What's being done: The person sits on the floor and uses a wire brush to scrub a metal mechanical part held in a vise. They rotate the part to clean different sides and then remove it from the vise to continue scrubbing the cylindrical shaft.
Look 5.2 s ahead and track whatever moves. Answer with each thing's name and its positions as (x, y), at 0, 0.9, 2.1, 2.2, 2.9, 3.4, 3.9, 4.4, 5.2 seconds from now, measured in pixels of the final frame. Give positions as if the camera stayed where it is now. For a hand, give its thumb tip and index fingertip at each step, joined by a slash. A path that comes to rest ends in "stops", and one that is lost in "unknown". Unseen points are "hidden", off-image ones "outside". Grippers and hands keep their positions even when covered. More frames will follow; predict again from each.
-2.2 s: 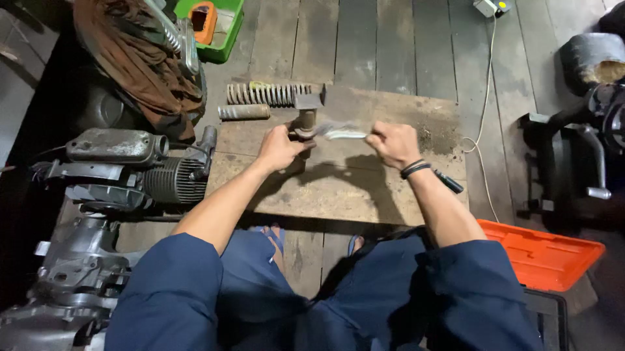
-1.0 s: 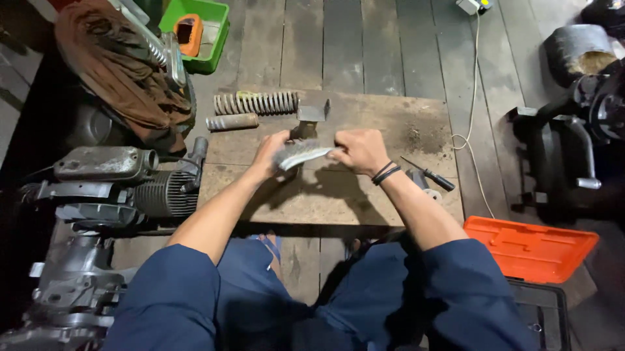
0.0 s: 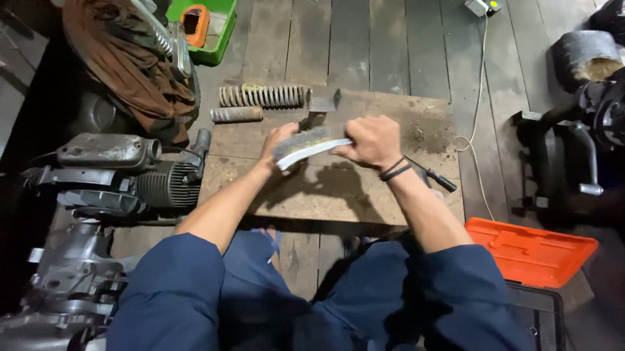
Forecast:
wire brush with red handle: (334, 143) (367, 126) (341, 124) (360, 117) (405, 86) (400, 92) (405, 91) (407, 103) (395, 115)
rusty shock absorber body with forked bracket: (309, 129) (306, 127) (308, 125) (304, 125) (299, 119) stops
left hand: (306, 142)/(304, 140) (313, 145)/(303, 136) (292, 131)/(304, 132) (313, 143)/(304, 135) (308, 137)/(299, 127) stops
right hand: (333, 149)/(357, 140) (370, 129)/(387, 129) (341, 131)/(367, 129) (363, 123)/(385, 128) (408, 105)/(409, 91) (405, 103)/(398, 107) (406, 103)/(403, 98) (412, 102)/(405, 105) (395, 114)/(403, 112)

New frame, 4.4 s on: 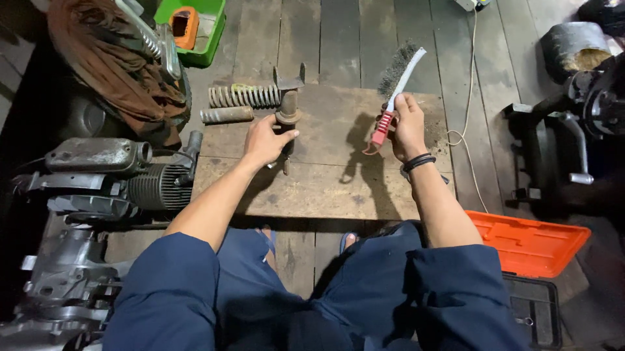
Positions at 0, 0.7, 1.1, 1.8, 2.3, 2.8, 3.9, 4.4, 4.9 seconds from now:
wire brush with red handle: (394, 98) (382, 110) (379, 109) (368, 117) (370, 128) (373, 116) (357, 123) (312, 145) (323, 146)
rusty shock absorber body with forked bracket: (287, 118) (286, 117) (286, 119) (286, 119) (285, 121) (281, 120) (287, 124) (298, 128) (294, 130)
left hand: (295, 135)/(286, 126) (295, 134)/(287, 124) (295, 135)/(286, 125) (294, 135)/(283, 126) (295, 136)/(283, 128) (290, 137)/(279, 124) (293, 141)/(287, 128) (296, 146)/(295, 130) (292, 153)/(292, 137)
right hand: (398, 97)/(392, 100) (382, 110)/(390, 107) (385, 110)/(388, 105) (369, 123)/(378, 118) (371, 138)/(375, 134) (373, 128)/(378, 132) (365, 127)/(374, 136) (315, 149)/(335, 139) (327, 149)/(347, 140)

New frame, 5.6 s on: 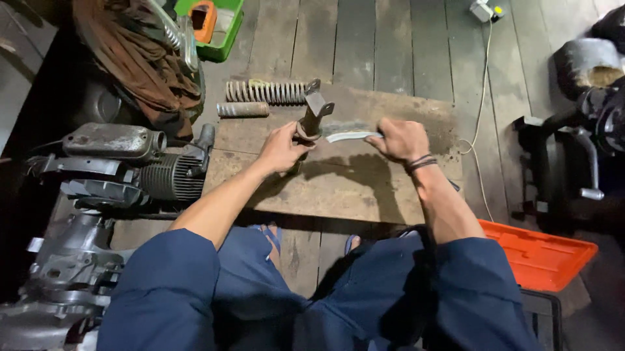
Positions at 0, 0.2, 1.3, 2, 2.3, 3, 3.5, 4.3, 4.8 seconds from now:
wire brush with red handle: (366, 135) (345, 143) (357, 135) (353, 144) (368, 133) (337, 145) (331, 139) (374, 119) (372, 122)
rusty shock absorber body with forked bracket: (307, 133) (311, 125) (309, 128) (311, 130) (309, 131) (316, 125) (318, 119) (305, 124) (305, 125)
left hand: (315, 145)/(307, 133) (302, 138)/(307, 128) (305, 149)/(304, 138) (312, 148)/(311, 134) stops
right hand: (363, 138)/(385, 130) (346, 146)/(365, 138) (359, 137)/(380, 132) (357, 145)/(374, 136) (368, 138)/(388, 133) (346, 147)/(365, 138) (339, 143)/(358, 136) (370, 130)/(390, 125) (364, 128)/(390, 122)

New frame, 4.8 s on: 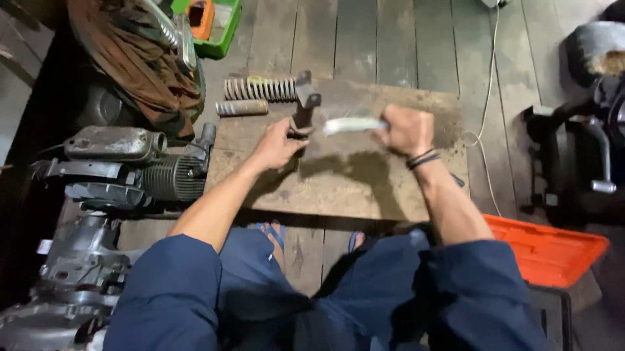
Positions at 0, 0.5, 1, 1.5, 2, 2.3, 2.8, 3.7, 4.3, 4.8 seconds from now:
wire brush with red handle: (369, 124) (368, 126) (371, 123) (382, 102) (406, 91) (398, 93) (363, 115) (347, 120) (367, 124) (369, 126)
rusty shock absorber body with forked bracket: (302, 128) (302, 129) (315, 126) (297, 115) (309, 111) (307, 113) (306, 115) (306, 107) (305, 110) (316, 110)
left hand: (309, 147)/(303, 133) (306, 147)/(304, 130) (311, 147)/(311, 133) (306, 134)/(293, 108) (319, 122)/(309, 116) (311, 127)/(302, 118) (308, 133)/(296, 111) (309, 133)/(295, 106) (312, 126)/(306, 119) (318, 128)/(310, 115)
right hand: (361, 131)/(387, 124) (364, 131)/(386, 124) (370, 125)/(394, 121) (390, 110)/(401, 126) (402, 109)/(409, 112) (401, 105)/(401, 113) (372, 120)/(382, 125) (355, 130)/(366, 133) (377, 131)/(389, 132) (374, 132)/(384, 132)

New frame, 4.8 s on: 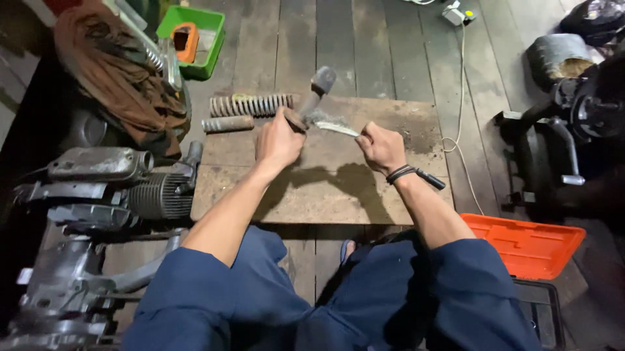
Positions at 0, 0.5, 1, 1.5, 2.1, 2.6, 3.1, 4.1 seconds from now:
wire brush with red handle: (350, 133) (335, 128) (334, 127) (339, 128) (344, 130) (343, 128) (344, 127) (335, 128)
rusty shock absorber body with forked bracket: (297, 119) (311, 123) (308, 124) (301, 119) (298, 121) (295, 121) (297, 124) (303, 123)
left hand: (300, 136)/(292, 123) (310, 142)/(305, 128) (307, 146)/(303, 131) (305, 139)/(298, 126) (300, 139)/(295, 126) (299, 139)/(288, 123) (304, 136)/(293, 129) (302, 143)/(296, 129)

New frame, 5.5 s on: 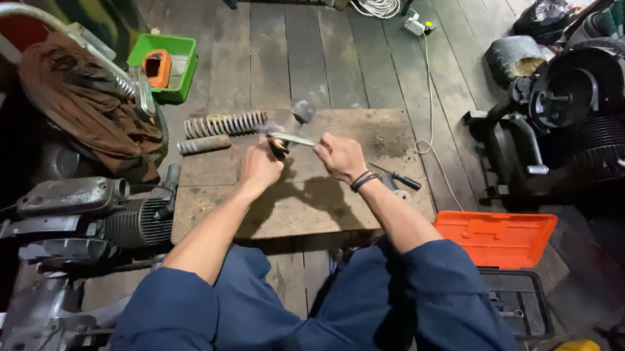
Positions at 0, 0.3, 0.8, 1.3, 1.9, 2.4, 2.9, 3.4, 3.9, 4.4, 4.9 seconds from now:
wire brush with red handle: (305, 142) (322, 139) (328, 144) (327, 140) (315, 129) (350, 121) (351, 137) (346, 184) (317, 205) (313, 200) (304, 181)
rusty shock absorber body with forked bracket: (279, 144) (271, 139) (273, 143) (276, 142) (278, 143) (271, 155) (282, 183) (273, 192) (275, 190) (279, 186) (280, 186)
left hand: (277, 164)/(272, 151) (277, 156)/(266, 143) (278, 160)/(268, 148) (279, 159)/(268, 145) (282, 158)/(270, 143) (272, 168)/(263, 150) (283, 191)/(282, 175) (278, 200)/(275, 179) (281, 194)/(276, 173) (288, 192)/(281, 171) (288, 192)/(283, 179)
right hand: (317, 147)/(330, 150) (329, 144)/(342, 147) (334, 147)/(347, 150) (333, 144)/(344, 149) (325, 137)/(336, 148) (348, 141)/(357, 132) (360, 163)/(360, 135) (350, 211)/(353, 185) (326, 235)/(322, 211) (325, 226)/(317, 206) (314, 203)/(307, 183)

